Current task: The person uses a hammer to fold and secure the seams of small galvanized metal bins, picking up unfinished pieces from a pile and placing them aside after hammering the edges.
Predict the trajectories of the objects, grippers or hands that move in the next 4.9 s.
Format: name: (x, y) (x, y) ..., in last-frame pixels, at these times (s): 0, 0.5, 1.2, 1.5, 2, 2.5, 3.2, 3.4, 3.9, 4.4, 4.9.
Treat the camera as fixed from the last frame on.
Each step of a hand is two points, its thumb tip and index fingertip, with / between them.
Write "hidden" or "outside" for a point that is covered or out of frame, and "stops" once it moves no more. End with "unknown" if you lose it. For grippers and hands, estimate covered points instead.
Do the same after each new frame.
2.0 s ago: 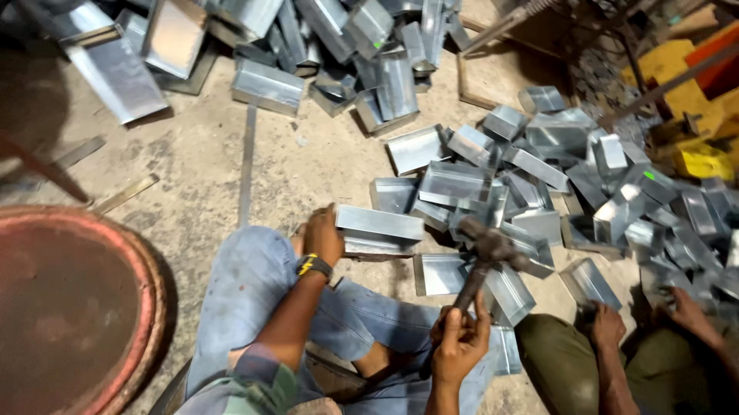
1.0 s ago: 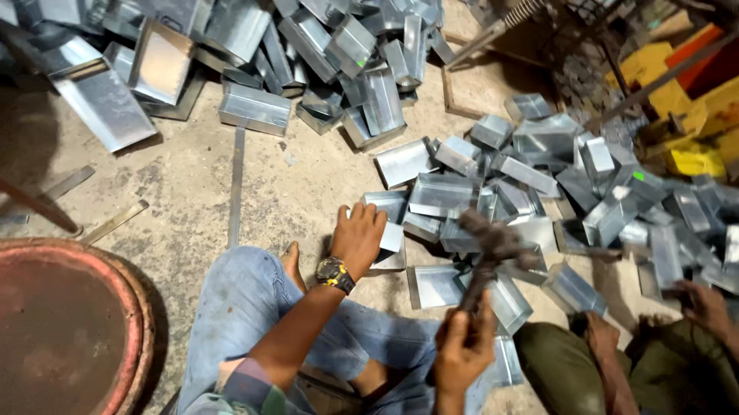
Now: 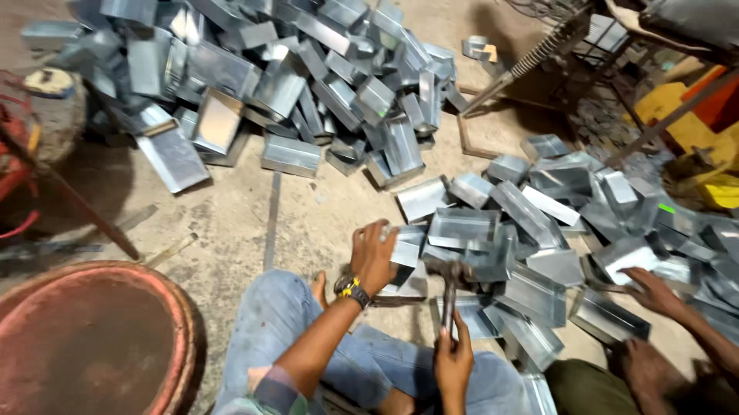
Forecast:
ball-peen hammer: (449, 296) (469, 330) (457, 331) (453, 329) (451, 326) (453, 324) (453, 331) (453, 330) (449, 331) (455, 312) (462, 293)
galvanized metal bin: (401, 254) (387, 274) (413, 26) (413, 26) hidden hidden hidden hidden hidden hidden hidden
galvanized metal bin: (491, 256) (491, 256) (491, 256) (491, 256) (492, 271) (462, 268) (401, 291) (401, 288) (397, 288) (399, 281) (400, 262)
left hand: (391, 264)/(393, 234) (369, 286)/(364, 299) (364, 236)/(352, 234) (420, 264)/(414, 245) (489, 281)/(491, 271) (471, 277)/(465, 268) (378, 270)/(358, 255) (378, 278)/(369, 271) (374, 273)/(367, 263) (411, 283)/(396, 246) (407, 265)/(391, 231)
right hand: (444, 334)/(456, 315) (457, 348)/(474, 335) (447, 349)/(463, 333) (442, 352)/(456, 338) (439, 348)/(453, 336) (438, 345)/(451, 333) (440, 345)/(455, 335) (438, 344)/(453, 336) (434, 345)/(449, 338) (445, 333)/(460, 318) (451, 322)/(465, 305)

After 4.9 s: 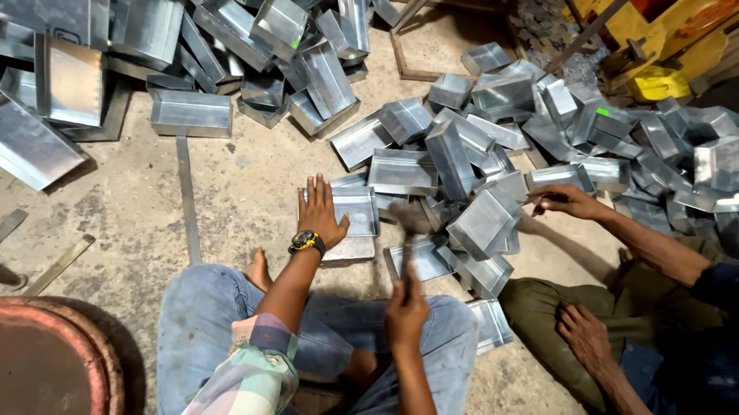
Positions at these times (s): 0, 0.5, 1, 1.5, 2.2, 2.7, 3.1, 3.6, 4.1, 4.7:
ball-peen hammer: (408, 246) (393, 257) (396, 235) (457, 254) (414, 253) (462, 258) (403, 247) (391, 239) (429, 254) (436, 242)
galvanized metal bin: (341, 212) (338, 228) (338, 244) (341, 246) (355, 238) (344, 208) (338, 211) (338, 244) (347, 230) (342, 232)
left hand: (348, 216)/(325, 181) (347, 236)/(325, 195) (347, 258)/(327, 212) (347, 257)/(328, 213) (338, 254)/(336, 228) (348, 225)/(332, 185) (343, 232)/(342, 199) (344, 262)/(343, 237) (336, 211)/(339, 207) (338, 235)/(339, 219)
right hand: (399, 279)/(412, 258) (389, 283)/(400, 260) (391, 266)/(403, 244) (427, 286)/(447, 265) (407, 279)/(419, 267) (434, 295)/(451, 272) (402, 280)/(409, 266) (385, 269)/(400, 254) (420, 282)/(422, 274) (416, 267)/(421, 254)

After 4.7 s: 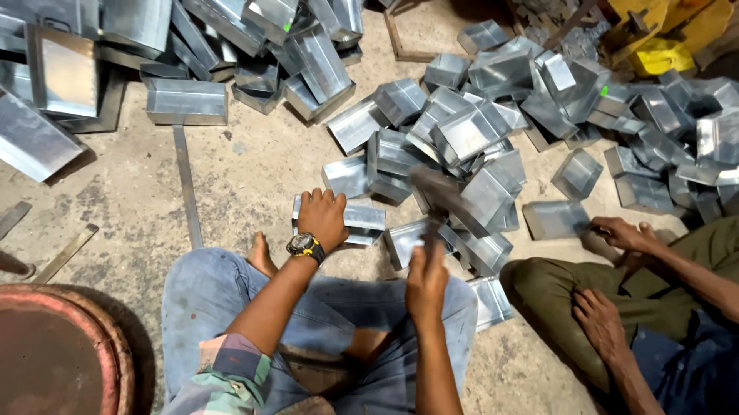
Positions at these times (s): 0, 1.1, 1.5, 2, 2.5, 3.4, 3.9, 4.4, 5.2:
ball-peen hammer: (435, 224) (422, 230) (569, 257) (499, 192) (406, 198) (351, 243) (347, 224) (491, 225) (404, 244)
galvanized metal bin: (343, 218) (345, 216) (371, 211) (374, 212) (370, 205) (350, 254) (344, 249) (339, 223) (337, 229)
left hand: (339, 221)/(339, 205) (336, 214)/(337, 206) (349, 231)/(340, 216) (347, 232)/(340, 216) (346, 231)/(337, 214) (332, 248)/(331, 259) (325, 248)/(325, 256) (337, 230)/(336, 209) (330, 232)/(328, 210)
right hand: (416, 248)/(421, 236) (417, 267)/(411, 261) (496, 275)/(501, 237) (464, 254)/(454, 243) (413, 250)/(418, 228) (357, 267)/(363, 254) (357, 271)/(363, 251) (463, 276)/(495, 249) (404, 280)/(414, 255)

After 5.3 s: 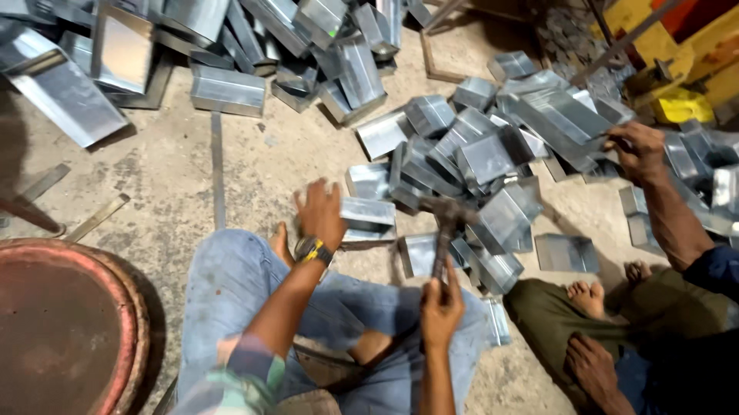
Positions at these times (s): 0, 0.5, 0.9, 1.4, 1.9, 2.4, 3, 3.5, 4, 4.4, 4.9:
ball-peen hammer: (443, 240) (391, 229) (429, 194) (386, 216) (371, 225) (367, 230) (459, 228) (434, 229) (506, 228) (420, 229) (437, 240)
galvanized metal bin: (358, 216) (361, 211) (375, 212) (376, 212) (379, 209) (379, 211) (352, 205) (364, 196) (348, 215) stops
left hand: (335, 221)/(333, 194) (336, 227)/(328, 207) (337, 226)/(331, 207) (337, 223)/(332, 204) (340, 228)/(331, 205) (338, 226)/(329, 202) (339, 196)/(341, 184) (348, 196)/(353, 172) (352, 219)/(353, 205) (351, 212)/(352, 205) (354, 211)/(356, 201)
right hand: (432, 279)/(449, 256) (380, 259)/(398, 233) (404, 244)/(434, 215) (392, 258)/(398, 234) (375, 266)/(383, 243) (374, 275)/(381, 254) (447, 281)/(467, 256) (434, 273)/(445, 249) (483, 275)/(516, 252) (413, 265)/(428, 241) (423, 276)/(441, 254)

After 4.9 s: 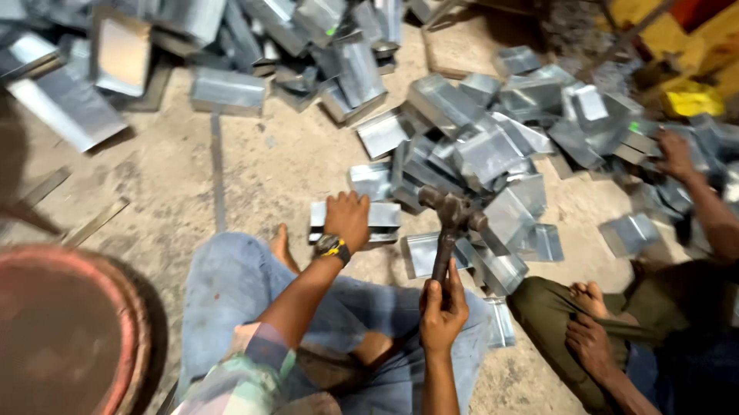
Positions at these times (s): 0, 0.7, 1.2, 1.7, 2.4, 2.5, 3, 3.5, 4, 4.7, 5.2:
ball-peen hammer: (446, 242) (435, 248) (435, 246) (424, 265) (417, 262) (418, 260) (418, 261) (440, 257) (464, 236) (474, 241) (436, 246)
galvanized metal bin: (358, 219) (353, 228) outside hidden hidden hidden hidden hidden hidden hidden hidden
galvanized metal bin: (443, 106) (443, 106) (443, 106) (443, 106) (444, 112) (426, 122) (363, 202) (375, 229) (368, 202) (364, 229) (365, 230)
left hand: (359, 213)/(361, 203) (319, 239)/(317, 220) (293, 52)/(280, 55) (351, 195)/(345, 188) (463, 151)/(454, 132) (447, 156)/(439, 151) (419, 205)/(408, 201) (393, 231)/(368, 200) (376, 204)/(364, 172) (369, 240)/(366, 199) (354, 205)/(354, 198)
right hand: (431, 280)/(450, 257) (427, 283)/(440, 266) (427, 277)/(439, 262) (418, 289)/(429, 271) (410, 289)/(422, 269) (411, 289)/(424, 269) (415, 288)/(424, 271) (430, 292)/(443, 275) (443, 278)/(461, 264) (445, 274)/(465, 260) (424, 282)/(440, 263)

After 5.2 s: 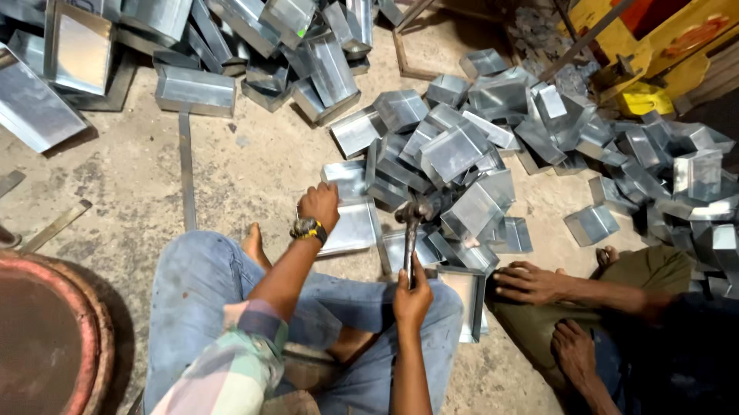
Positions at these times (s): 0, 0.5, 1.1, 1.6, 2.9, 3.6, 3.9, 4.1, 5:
ball-peen hammer: (411, 239) (437, 228) (431, 244) (417, 226) (434, 242) (417, 229) (430, 197) (462, 195) (366, 207)
galvanized metal bin: (343, 227) (348, 210) (348, 208) (342, 228) (348, 221) (363, 211) stops
left hand: (331, 202)/(331, 195) (356, 217)/(340, 179) (351, 212)/(341, 171) (348, 241)/(337, 197) (347, 217)/(352, 202) (328, 229)/(318, 212) (329, 230)/(321, 213) stops
right hand: (401, 274)/(416, 255) (421, 269)/(438, 250) (419, 279)/(431, 263) (406, 258)/(417, 244) (426, 254)/(413, 254) (389, 236)/(392, 235) (410, 223)/(404, 220) (423, 204)/(415, 186) (365, 231)/(377, 224)

